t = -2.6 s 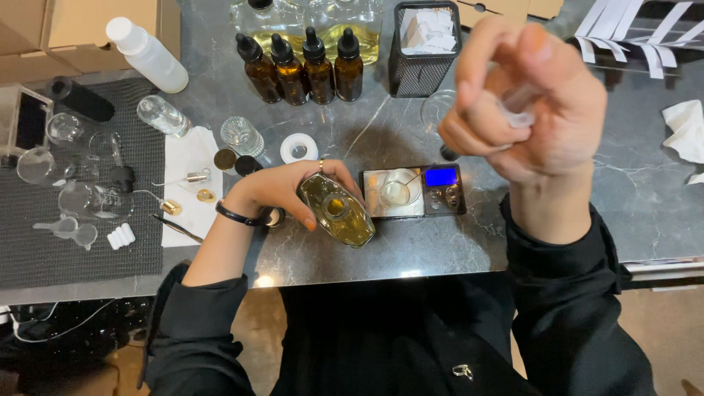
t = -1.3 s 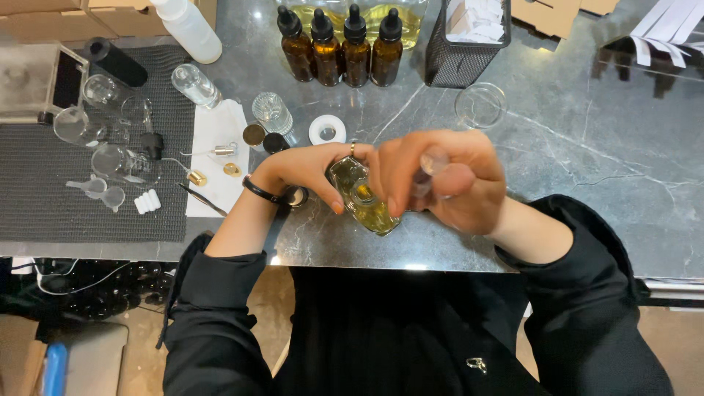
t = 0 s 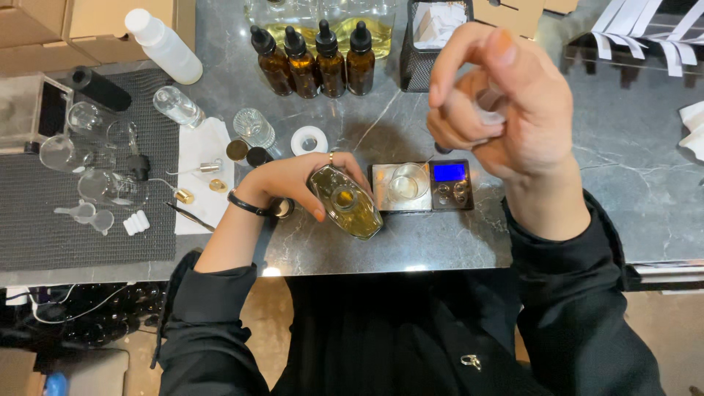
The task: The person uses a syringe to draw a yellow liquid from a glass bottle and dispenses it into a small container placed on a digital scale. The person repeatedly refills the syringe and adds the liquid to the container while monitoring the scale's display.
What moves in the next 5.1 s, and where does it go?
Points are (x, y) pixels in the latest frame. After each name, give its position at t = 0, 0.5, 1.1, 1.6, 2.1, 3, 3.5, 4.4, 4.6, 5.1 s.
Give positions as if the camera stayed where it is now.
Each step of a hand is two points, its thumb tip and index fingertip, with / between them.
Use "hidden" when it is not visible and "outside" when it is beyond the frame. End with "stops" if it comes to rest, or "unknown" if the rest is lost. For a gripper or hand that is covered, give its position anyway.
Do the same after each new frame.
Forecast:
clear plastic syringe with long needle: (473, 121) (486, 113) (349, 199) (365, 188) (508, 160) (475, 115) (429, 154) (462, 180) (393, 183) (358, 190)
left hand: (323, 220)/(362, 187) (324, 219)/(362, 186) (327, 215)/(363, 174) (326, 217)/(364, 172) (323, 219)/(361, 186) stops
right hand: (514, 42)/(446, 100) (576, 41)/(482, 81) (381, 177)/(336, 200) (402, 170)/(349, 202) (676, 135)/(587, 148) (566, 48)/(471, 62) (550, 135)/(466, 164) (559, 163)/(535, 193) (481, 178)/(432, 200) (399, 174)/(366, 197)

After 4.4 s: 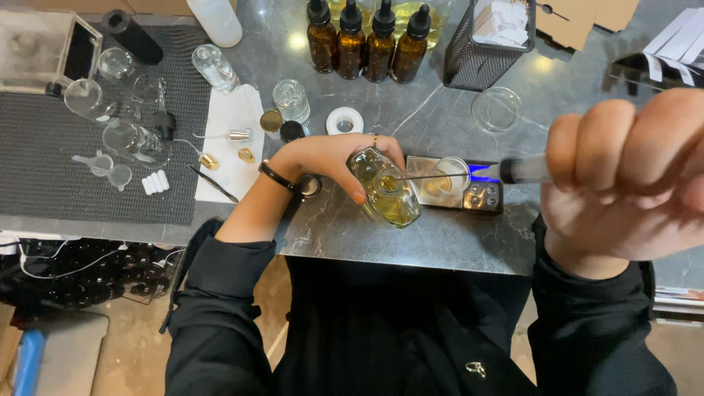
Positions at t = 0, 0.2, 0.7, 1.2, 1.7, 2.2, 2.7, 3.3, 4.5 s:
flat glass bottle of yellow liquid: (384, 187) (383, 187) (384, 189) (390, 199) (391, 189) (389, 187) (390, 191) (395, 204) (391, 204)
clear plastic syringe with long needle: (567, 167) (501, 159) (447, 165) (494, 179) outside (639, 133) (646, 120) (514, 192) (694, 131)
left hand: (364, 203)/(399, 173) (364, 204)/(399, 173) (366, 204)/(400, 172) (390, 235)/(369, 145) (429, 228)/(348, 153) (423, 226)/(357, 152) (425, 227)/(361, 154) (427, 237)/(369, 165) (426, 229)/(358, 174)
right hand: outside/(651, 189) (635, 158)/(536, 184) (515, 150)/(444, 176) (605, 159)/(496, 169) outside outside/(697, 104) outside (622, 176)/(508, 200) outside

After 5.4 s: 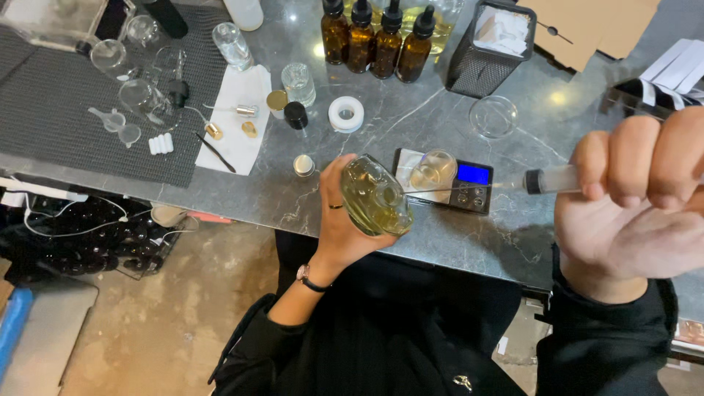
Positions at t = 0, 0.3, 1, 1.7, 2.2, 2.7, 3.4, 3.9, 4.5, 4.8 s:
flat glass bottle of yellow liquid: (375, 196) (381, 205) (385, 213) (373, 207) (370, 204) (371, 204) (382, 213) (381, 211) (371, 206) (372, 206)
clear plastic syringe with long needle: (594, 177) (503, 214) (490, 235) (605, 259) (572, 210) (585, 226) (478, 253) (495, 248) (563, 225) (556, 221)
left hand: (399, 228)/(348, 160) (406, 236)/(353, 169) (410, 243)/(358, 179) (401, 234)/(347, 170) (399, 232)/(342, 166) (400, 230)/(343, 167) (410, 241)/(352, 177) (410, 238)/(351, 177) (398, 231)/(344, 170) (400, 233)/(344, 169)
right hand: outside/(685, 188) (628, 231)/(556, 242) (606, 284)/(515, 257) outside/(681, 312) (691, 226)/(614, 234) outside/(666, 275) (584, 314)/(489, 289) (614, 312)/(516, 285) (672, 288)/(596, 263) (663, 251)/(597, 239)

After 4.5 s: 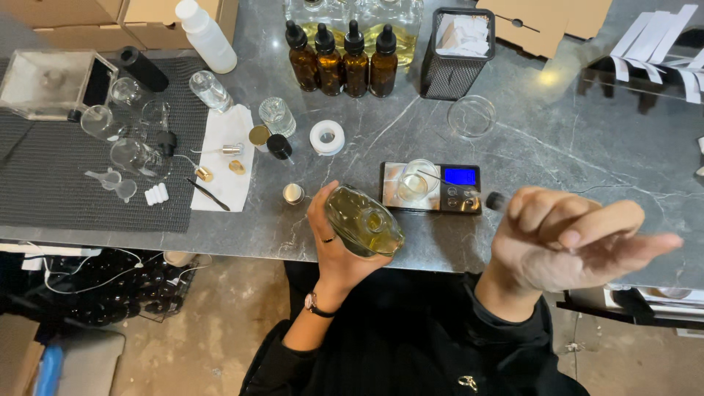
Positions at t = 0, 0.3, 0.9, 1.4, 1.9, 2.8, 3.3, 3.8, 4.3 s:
clear plastic syringe with long needle: (544, 216) (536, 213) (533, 286) (459, 279) (600, 287) (574, 229) (480, 267) (465, 259) (558, 199)
left hand: (394, 241)/(330, 190) (396, 242)/(330, 189) (399, 243)/(335, 192) (403, 255)/(339, 199) (400, 249)/(330, 196) (400, 246)/(326, 194) (401, 254)/(335, 195) (404, 254)/(335, 200) (397, 247)/(328, 192)
right hand: (658, 265)/(583, 249) (643, 229)/(579, 225) (641, 357)/(582, 345) (552, 336)/(453, 306) outside/(675, 335) outside/(659, 254) (582, 324)/(519, 306) (590, 308)/(489, 290) outside/(621, 222)

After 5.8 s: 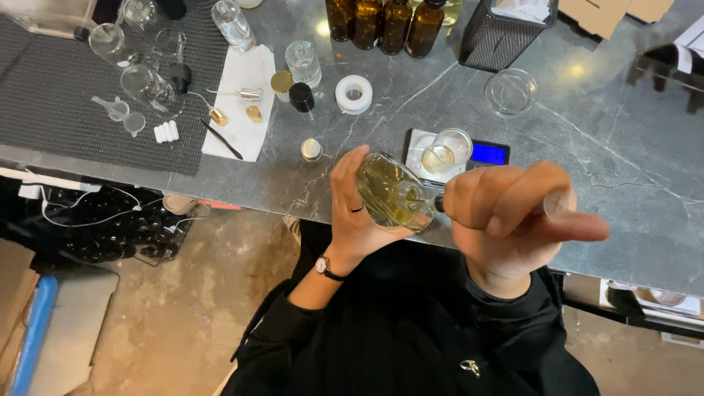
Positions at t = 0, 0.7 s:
clear plastic syringe with long needle: (495, 205) (613, 188)
right hand: (600, 228)/(501, 227) outside/(681, 210)

